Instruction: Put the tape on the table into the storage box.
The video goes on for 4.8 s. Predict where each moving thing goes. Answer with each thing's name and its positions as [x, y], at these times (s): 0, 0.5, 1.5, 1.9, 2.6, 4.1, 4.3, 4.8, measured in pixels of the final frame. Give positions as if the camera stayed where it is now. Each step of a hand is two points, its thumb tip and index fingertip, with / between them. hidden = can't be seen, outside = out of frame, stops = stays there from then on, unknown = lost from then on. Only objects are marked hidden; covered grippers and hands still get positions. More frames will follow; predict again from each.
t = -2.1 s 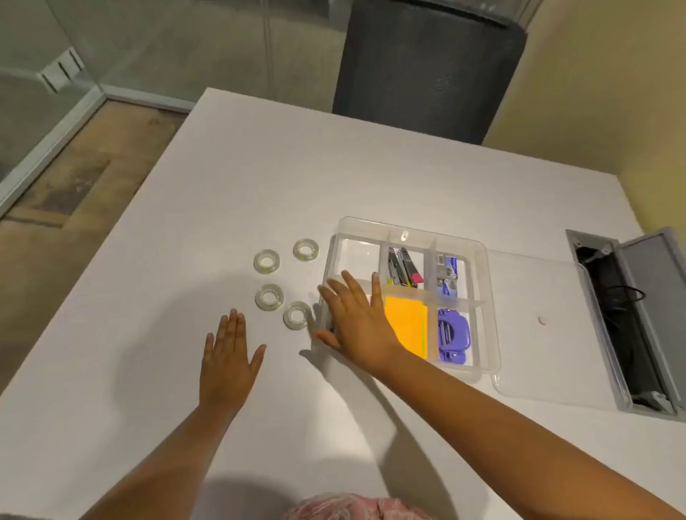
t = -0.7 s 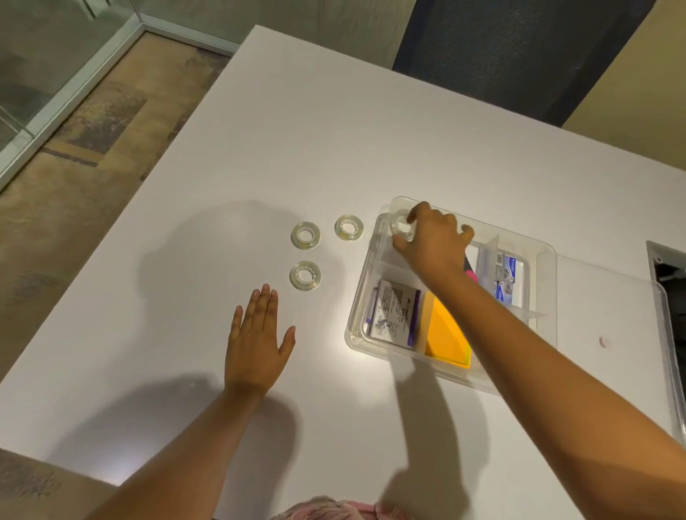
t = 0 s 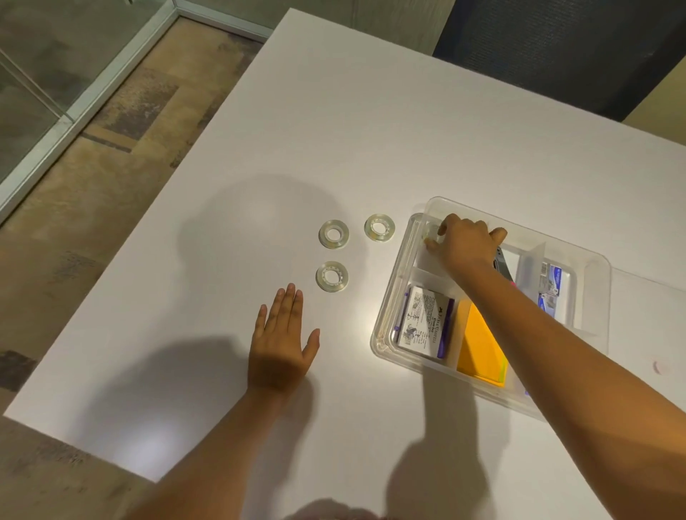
clear tape roll: [332, 277] [329, 277] [443, 226] [436, 232] [438, 234] hidden hidden [437, 233]
clear tape roll: [379, 227] [379, 227] [379, 227] [379, 227] [379, 227] [415, 220] [438, 239] [435, 257]
right hand: [433, 230]/[449, 227] [329, 289]/[329, 256] [429, 237]/[447, 215] [429, 239]/[442, 221] [434, 233]/[453, 219] [399, 238]/[415, 199] [425, 253]/[446, 219] [423, 262]/[450, 243]

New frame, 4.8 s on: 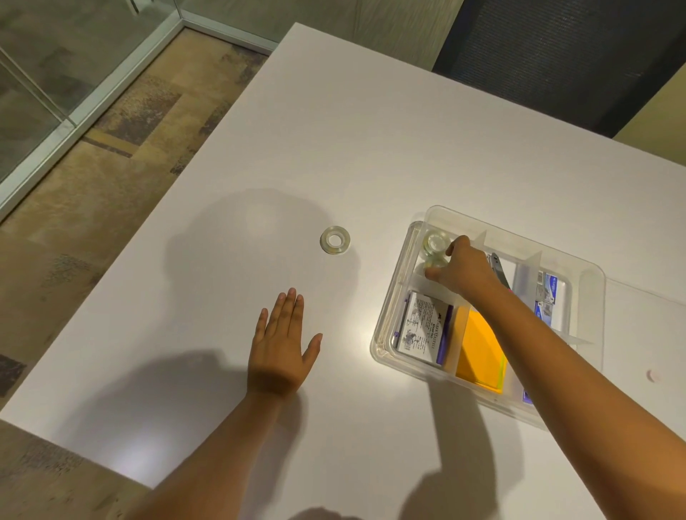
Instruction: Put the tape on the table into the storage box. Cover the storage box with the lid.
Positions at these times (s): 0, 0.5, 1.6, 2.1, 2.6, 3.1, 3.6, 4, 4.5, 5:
clear tape roll: [336, 240] [336, 240] [333, 243] [357, 242] [436, 258] [429, 261] stops
left hand: [317, 327]/[295, 300] [314, 329]/[295, 299] [314, 330]/[295, 300] [314, 328]/[296, 299] [313, 328]/[295, 298] [314, 328]/[295, 298] [314, 330]/[296, 299] [318, 330]/[294, 300] [328, 326]/[295, 291] [408, 336]/[376, 282]
right hand: [423, 269]/[449, 250] [417, 266]/[449, 246] [338, 264]/[328, 223] [351, 256]/[356, 220] [422, 265]/[448, 248] [418, 266]/[442, 254] [424, 257]/[440, 256] [446, 258]/[460, 247] [577, 364]/[591, 346] [578, 441]/[584, 440]

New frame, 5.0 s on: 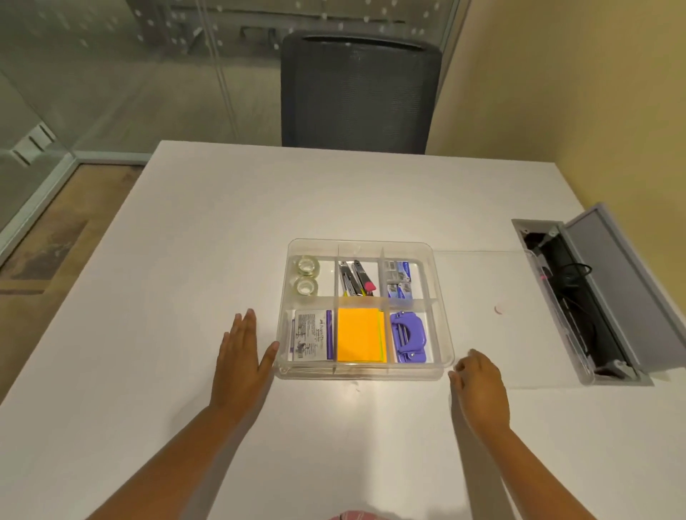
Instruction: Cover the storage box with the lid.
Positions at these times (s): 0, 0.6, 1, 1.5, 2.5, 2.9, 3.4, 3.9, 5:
clear plastic lid: [504, 314] [521, 267] [525, 205] [390, 244] [368, 290] [363, 302] [364, 305] [365, 304] [367, 311]
left hand: [275, 340]/[251, 311] [313, 334]/[288, 291] [313, 299]/[299, 262] [262, 230]/[247, 214] [284, 283]/[287, 298] [285, 298]/[272, 318] [287, 307]/[280, 333] [289, 306]/[282, 329] [321, 262]/[302, 236]
right hand: [458, 378]/[462, 375] [544, 299]/[544, 296] [555, 242]/[562, 230] [545, 165]/[552, 183] [442, 274]/[448, 264] [436, 281]/[443, 268] [435, 293]/[442, 279] [437, 291]/[443, 277] [395, 260]/[415, 239]

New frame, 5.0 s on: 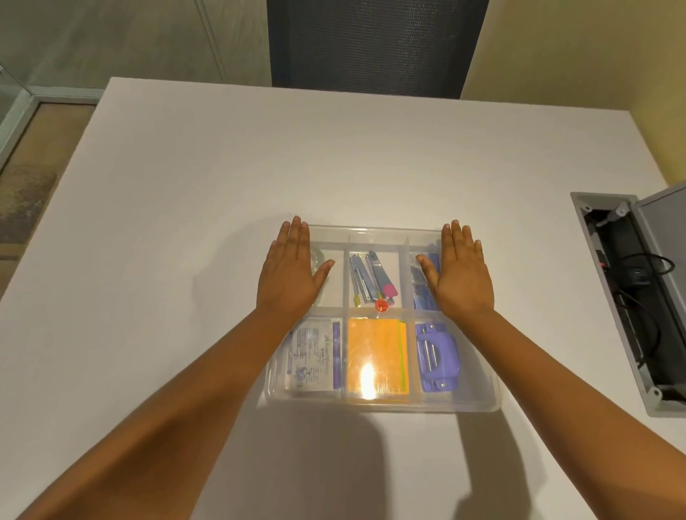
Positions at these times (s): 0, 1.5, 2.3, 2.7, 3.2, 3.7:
left hand: [326, 259]/[299, 222] [324, 342]/[305, 296] [361, 409]/[348, 338] [361, 408]/[346, 339] [336, 384]/[313, 322] [322, 381]/[295, 322]
right hand: [423, 256]/[450, 225] [429, 351]/[444, 301] [390, 409]/[383, 352] [390, 410]/[385, 352] [428, 383]/[435, 323] [447, 381]/[452, 320]

